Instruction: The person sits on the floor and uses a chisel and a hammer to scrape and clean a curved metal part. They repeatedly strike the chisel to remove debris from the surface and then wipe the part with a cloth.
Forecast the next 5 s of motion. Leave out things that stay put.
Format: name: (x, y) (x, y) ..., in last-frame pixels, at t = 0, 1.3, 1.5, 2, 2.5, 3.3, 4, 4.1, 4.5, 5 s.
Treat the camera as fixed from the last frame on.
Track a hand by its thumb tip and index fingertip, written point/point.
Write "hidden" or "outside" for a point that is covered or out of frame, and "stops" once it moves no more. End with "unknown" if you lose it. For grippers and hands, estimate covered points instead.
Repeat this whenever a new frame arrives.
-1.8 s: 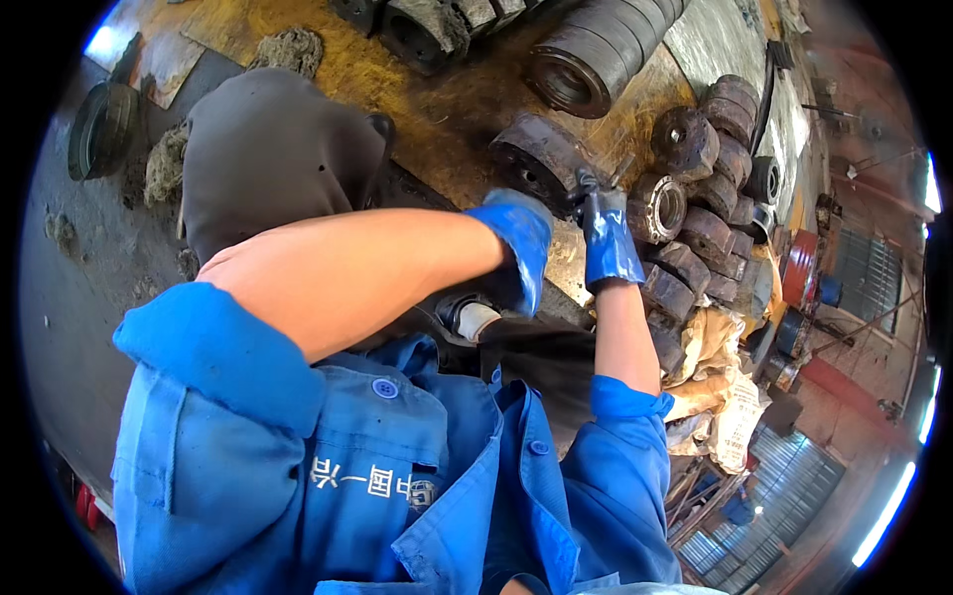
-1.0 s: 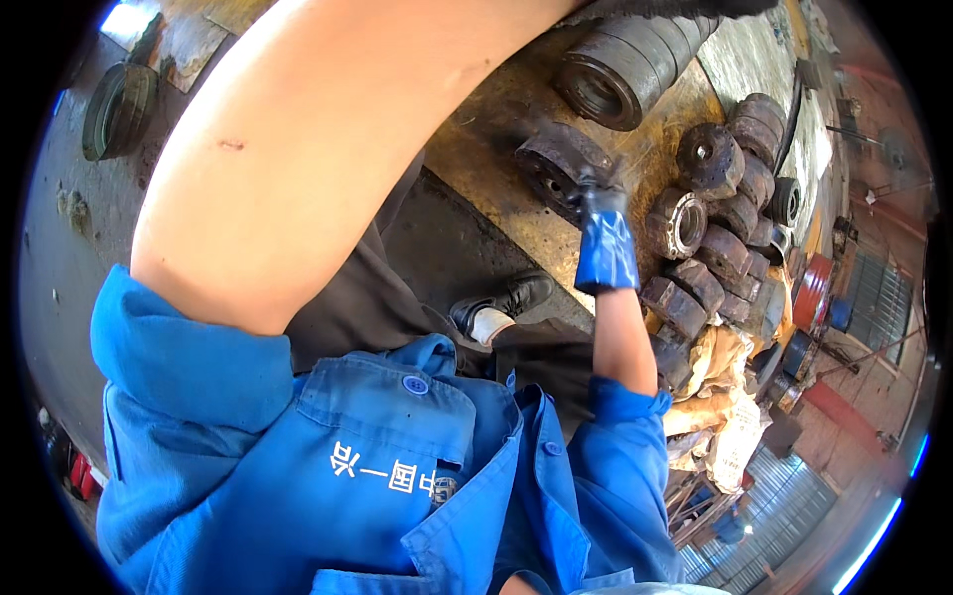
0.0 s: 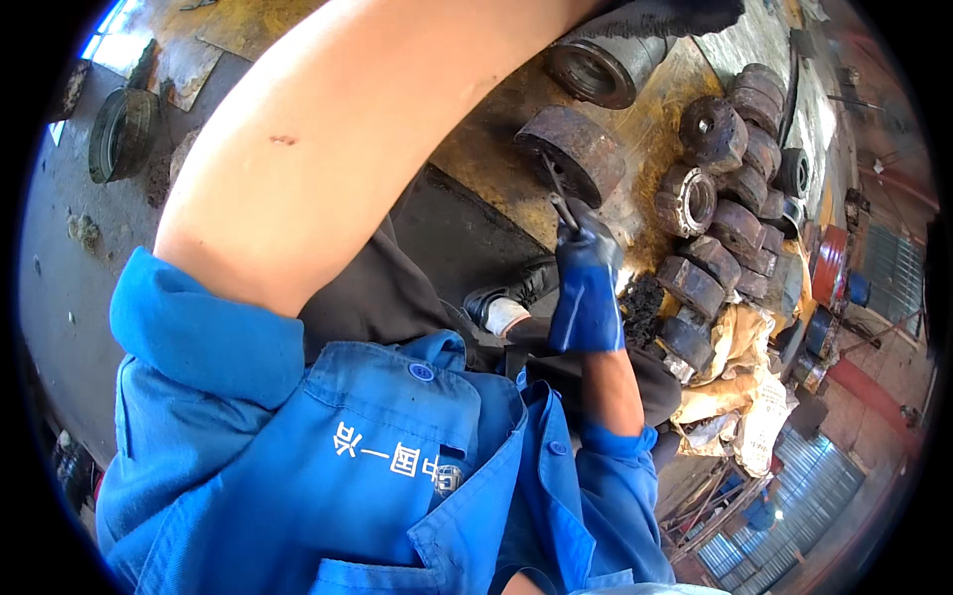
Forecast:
rusty curved metal part: (573, 152) (597, 173) (604, 179) (591, 162) (558, 124) (557, 129) (568, 132) (572, 138) stops
flat metal scraper with rod: (558, 193) (614, 230) (589, 227) (589, 219) (618, 228) (575, 213) (610, 222) (587, 197) (578, 191) (596, 175)
left hand: (564, 119)/(568, 82) (597, 133)/(606, 109) (604, 140)/(612, 120) (589, 119)/(593, 101) (545, 75)/(544, 62) (534, 71)/(539, 71) (559, 82)/(562, 85) (562, 87)/(563, 84) (560, 92)/(563, 87) (568, 95)/(569, 90)
right hand: (565, 218)/(566, 200) (607, 265)/(608, 238) (581, 252)/(577, 239) (575, 254)/(580, 237) (628, 246)/(609, 239) (573, 254)/(570, 238) (597, 258)/(582, 252) (579, 235)/(560, 230) (561, 246)/(572, 215) (588, 220)/(587, 200)

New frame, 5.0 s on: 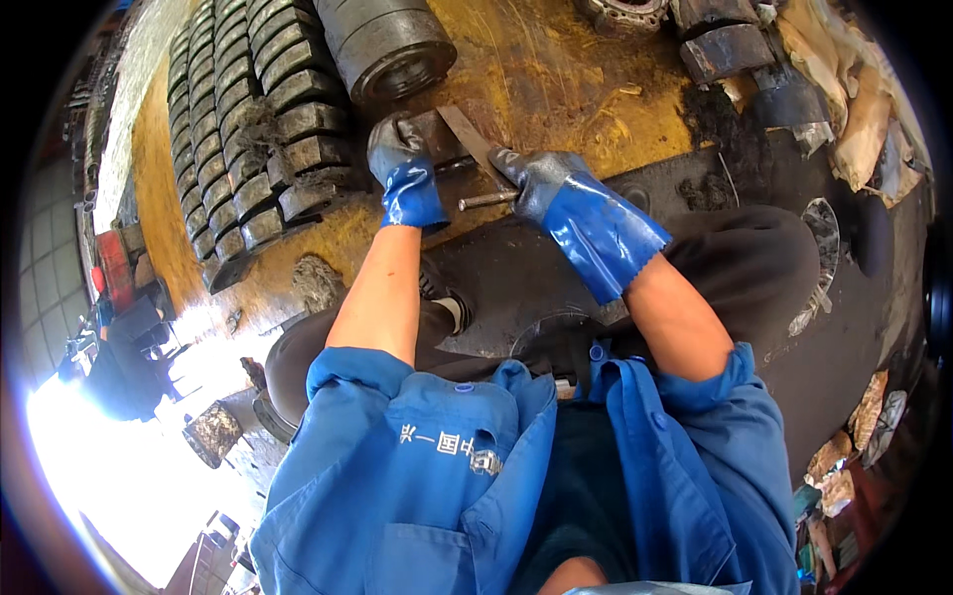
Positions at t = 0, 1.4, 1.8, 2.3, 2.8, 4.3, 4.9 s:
rusty curved metal part: (451, 137) (454, 137) (455, 133) (451, 136) (458, 131) (419, 147) (420, 146)
flat metal scraper with rod: (476, 147) (523, 120) (489, 133) (493, 128) (470, 152) (469, 168) (472, 155)
left hand: (405, 121)/(403, 114) (407, 127)/(404, 122) (410, 124)/(405, 119) (407, 125)/(403, 118) (410, 122)/(406, 113) (367, 144)/(367, 140) (368, 142)/(368, 140)
right hand: (517, 183)/(504, 165) (518, 139)/(511, 122) (505, 140)/(499, 131) (510, 149)/(507, 136) (517, 183)/(515, 169) (518, 209)/(491, 183) (495, 165)/(493, 154)

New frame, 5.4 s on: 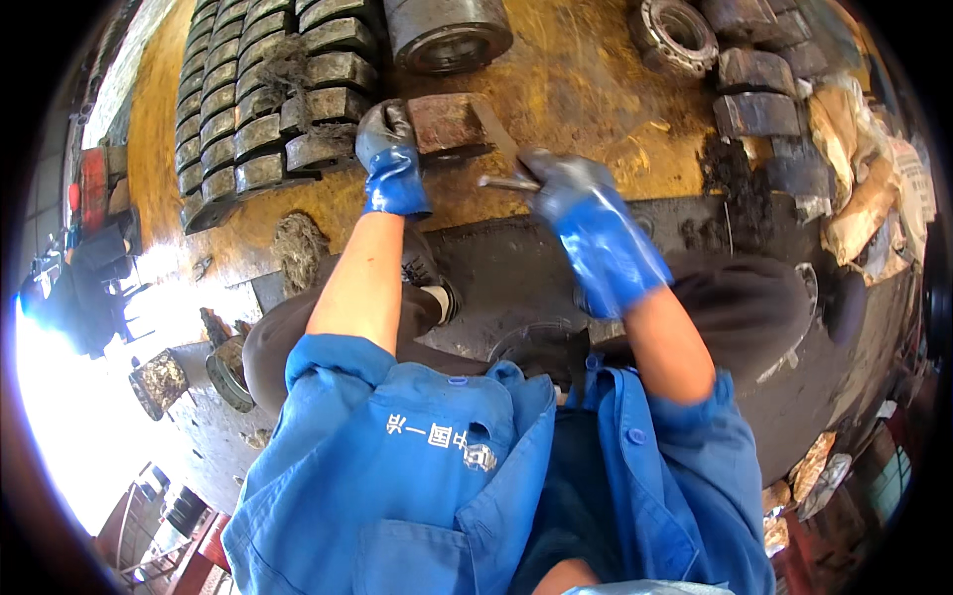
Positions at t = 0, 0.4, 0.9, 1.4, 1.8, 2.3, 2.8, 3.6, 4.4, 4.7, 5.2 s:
rusty curved metal part: (447, 125) (441, 127) (450, 125) (454, 124) (447, 122) (457, 121) (457, 125) (443, 126) (444, 130) (430, 131) (426, 135)
flat metal scraper with rod: (503, 141) (510, 139) (496, 177) (518, 147) (501, 144) (508, 145) (503, 122) (479, 156) (559, 138) (504, 169) (531, 167)
left hand: (395, 112)/(396, 109) (388, 112)/(389, 109) (394, 108)/(394, 106) (400, 106)/(399, 103) (395, 111)/(395, 102) (407, 108)/(407, 94) (412, 107)/(410, 90) (385, 102)/(383, 89) (410, 107)/(399, 92) (392, 112)/(384, 95) (458, 125)/(468, 99)
right hand: (537, 179)/(522, 164) (549, 183)/(542, 162) (551, 211)/(516, 178) (560, 151)/(548, 155) (558, 147)/(556, 159) (541, 142)/(544, 144) (553, 140)/(551, 148) (536, 181)/(518, 163) (566, 168)/(558, 162) (527, 200)/(517, 184) (525, 187)/(524, 183)

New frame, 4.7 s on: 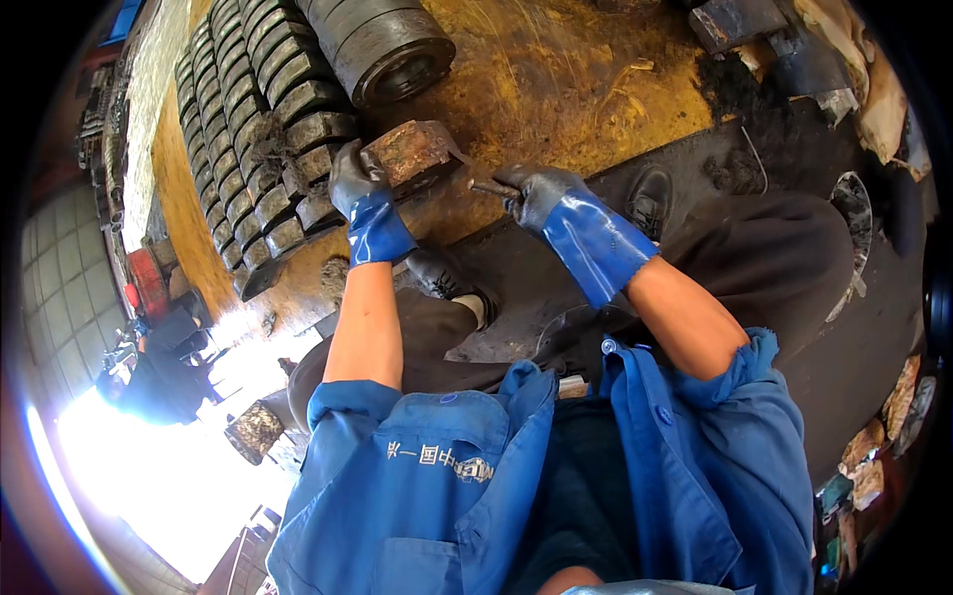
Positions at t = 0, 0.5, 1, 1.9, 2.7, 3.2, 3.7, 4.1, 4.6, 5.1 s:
rusty curved metal part: (410, 156) (409, 160) (413, 163) (414, 157) (429, 154) (429, 153) (437, 148) (438, 145) (438, 145) (448, 137)
flat metal scraper with rod: (479, 171) (519, 156) (514, 162) (526, 130) (462, 185) (461, 169) (496, 123) (470, 129) (469, 72) (459, 93)
left hand: (368, 153)/(356, 141) (433, 141)/(435, 113) (425, 188)/(404, 132) (420, 170)/(369, 147) (405, 159)/(390, 125) (389, 150)/(389, 135) (396, 135)/(393, 129) (394, 141)/(393, 136) (397, 136)/(395, 134) (405, 132)/(403, 131)
right hand: (511, 194)/(498, 181) (519, 177)/(519, 172) (520, 178)/(516, 170) (540, 148)/(538, 144) (497, 222)/(499, 201) (493, 194)/(508, 200) (524, 155)/(512, 147) (496, 135)/(499, 150) (495, 65)/(513, 97) (478, 82)/(489, 100)

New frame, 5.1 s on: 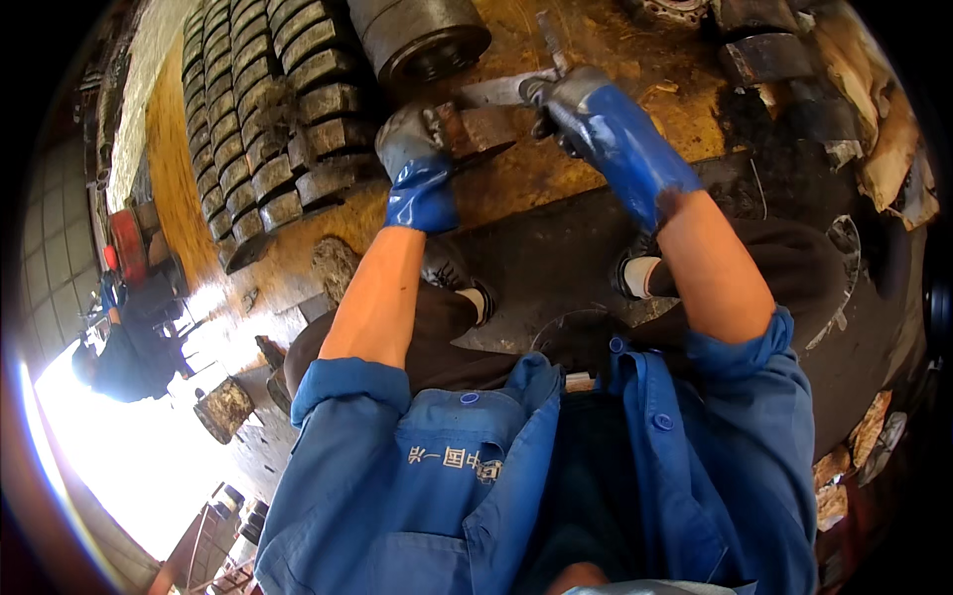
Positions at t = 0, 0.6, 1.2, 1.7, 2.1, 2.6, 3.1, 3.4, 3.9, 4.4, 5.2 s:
rusty curved metal part: (472, 131) (464, 135) (465, 136) (468, 135) (464, 139) (463, 140) (455, 144) (456, 137) (459, 138) (467, 134) (470, 131)
flat metal scraper with rod: (506, 91) (530, 48) (491, 92) (499, 115) (512, 114) (510, 128) (494, 108) (505, 138) (513, 174) (543, 118) (540, 111)
right hand: (530, 83)/(534, 102) (543, 86)/(542, 102) (513, 130)/(515, 133) (531, 118)/(535, 134) (544, 125)/(545, 132) (535, 133)/(531, 138) (540, 121)/(532, 138) (551, 184)/(545, 170) (562, 190)/(556, 184) (557, 154)/(558, 166) (554, 97)/(563, 129)

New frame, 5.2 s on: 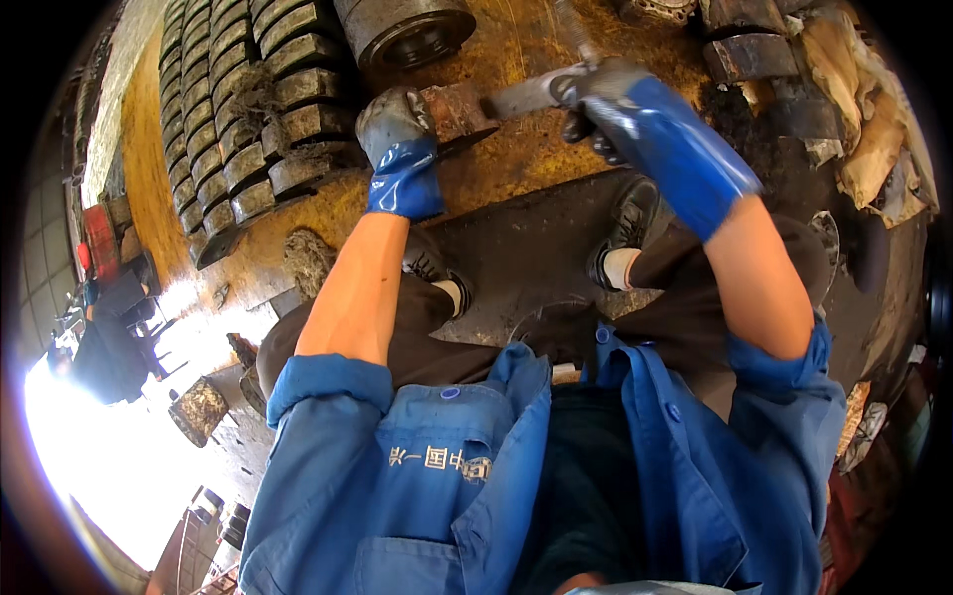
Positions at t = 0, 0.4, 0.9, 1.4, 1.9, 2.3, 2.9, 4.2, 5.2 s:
rusty curved metal part: (454, 115) (456, 116) (454, 116) (446, 115) (428, 126) (424, 128) (427, 126) (449, 116) (451, 116)
flat metal scraper with rod: (533, 94) (510, 90) (520, 85) (506, 139) (494, 141) (490, 131) (486, 150) (539, 153) (543, 164)
left hand: (414, 95)/(409, 96) (418, 94)/(413, 97) (419, 93)/(414, 95) (413, 99)/(408, 97) (382, 117)/(382, 110) (377, 121)/(378, 113) (382, 111)/(381, 110) (407, 94)/(406, 100) (413, 91)/(410, 96)
right hand: (549, 81)/(555, 113) (517, 87)/(541, 124) (528, 107)/(549, 130) (540, 158)/(545, 155) (533, 171)/(515, 152) (542, 185)/(521, 164) (555, 194)/(531, 167) (608, 189)/(576, 153) (568, 163)/(543, 143)

